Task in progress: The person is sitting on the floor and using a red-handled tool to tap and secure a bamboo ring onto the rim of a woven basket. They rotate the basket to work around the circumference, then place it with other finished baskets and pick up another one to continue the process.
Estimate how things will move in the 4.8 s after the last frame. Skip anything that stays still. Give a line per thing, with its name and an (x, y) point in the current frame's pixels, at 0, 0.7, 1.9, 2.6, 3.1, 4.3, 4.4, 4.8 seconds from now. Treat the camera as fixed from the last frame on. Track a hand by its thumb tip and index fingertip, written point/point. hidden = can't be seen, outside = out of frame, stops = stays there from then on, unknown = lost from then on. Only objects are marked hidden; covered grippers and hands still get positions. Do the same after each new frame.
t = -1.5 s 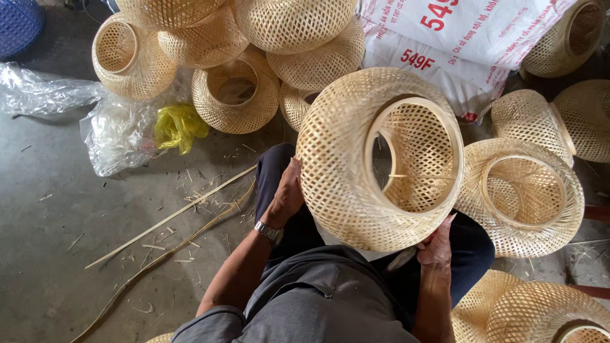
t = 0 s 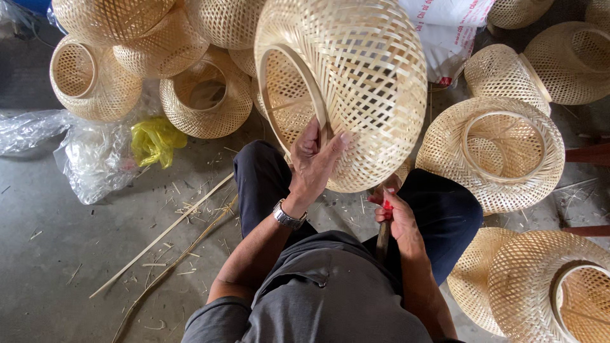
round woven bamboo basket: (340, 91) (374, 118) outside stops
round woven bamboo basket: (558, 291) (558, 291) (558, 291) (558, 291) outside outside outside hidden
red-handled knife tool: (386, 213) (387, 221) (372, 222) (519, 210) (554, 292) outside outside (559, 167)
left hand: (344, 137)/(337, 109) (314, 122)/(322, 111) (262, 159)/(240, 143) (273, 156)/(256, 140) (247, 175)/(234, 168) (341, 165)/(341, 143) (358, 157)/(358, 134) (374, 90)/(396, 89)
right hand: (388, 190)/(382, 191) (389, 198)/(389, 201) (372, 191)/(363, 204) (505, 195)/(501, 194) (539, 281)/(572, 295) outside outside (537, 146)/(526, 151)

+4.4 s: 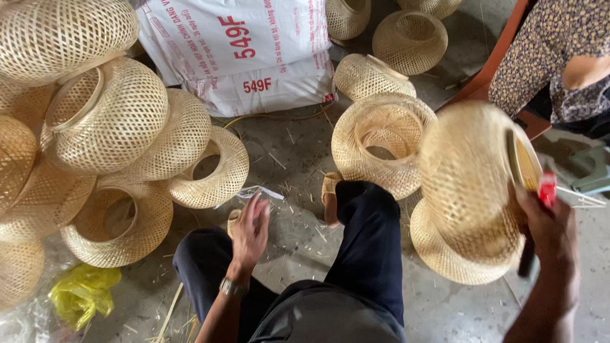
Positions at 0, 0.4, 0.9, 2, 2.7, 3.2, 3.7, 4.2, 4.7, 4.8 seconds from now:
round woven bamboo basket: (479, 184) (315, 119) (262, 144) (240, 154) (202, 167) (189, 166) (222, 183) (236, 181) (253, 178) (255, 181)
red-handled knife tool: (543, 205) (397, 142) (349, 154) (368, 162) (359, 168) (364, 163) (338, 180) (345, 169) (355, 167) (350, 182)
left hand: (266, 210)/(256, 191) (232, 160)/(256, 145) (207, 157)/(234, 144) (189, 183)/(197, 166) (166, 192)/(175, 176) (161, 194)/(170, 192) (172, 215)/(177, 200) (179, 218)/(185, 202) (196, 216)/(203, 204) (208, 213)/(214, 201)
right hand: (527, 192)/(527, 195) (374, 136)/(371, 141) (326, 150)/(321, 153) (345, 155)/(345, 143) (334, 159)/(333, 141) (338, 161)/(333, 160) (318, 171)/(326, 158) (322, 164)/(333, 164) (338, 156)/(343, 157) (333, 165)/(335, 164)

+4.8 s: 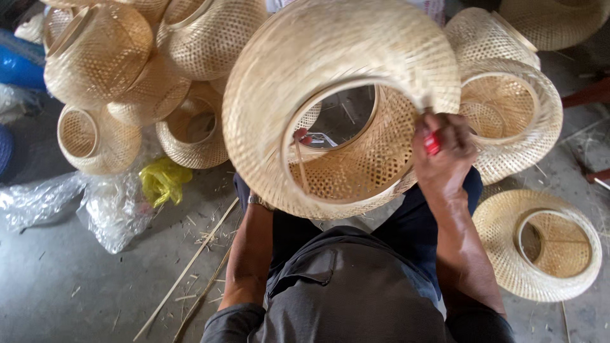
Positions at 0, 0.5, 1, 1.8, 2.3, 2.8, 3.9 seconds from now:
round woven bamboo basket: (341, 107) (338, 110) (342, 115) (347, 104) (380, 106) (322, 103) (277, 89)
red-handled knife tool: (433, 144) (408, 165) (405, 150) (417, 147) (409, 150) (442, 159) (393, 143)
left hand: (277, 133)/(286, 124) (293, 134)/(301, 128) (294, 132)/(300, 127) (260, 135)/(263, 133) (329, 143)/(346, 122) (348, 98)/(353, 101) (331, 106)/(332, 94)
right hand: (421, 121)/(425, 119) (404, 134)/(413, 121) (406, 128)/(413, 113) (407, 124)/(422, 110) (420, 129)/(423, 121) (433, 157)/(443, 127) (382, 149)/(395, 101)

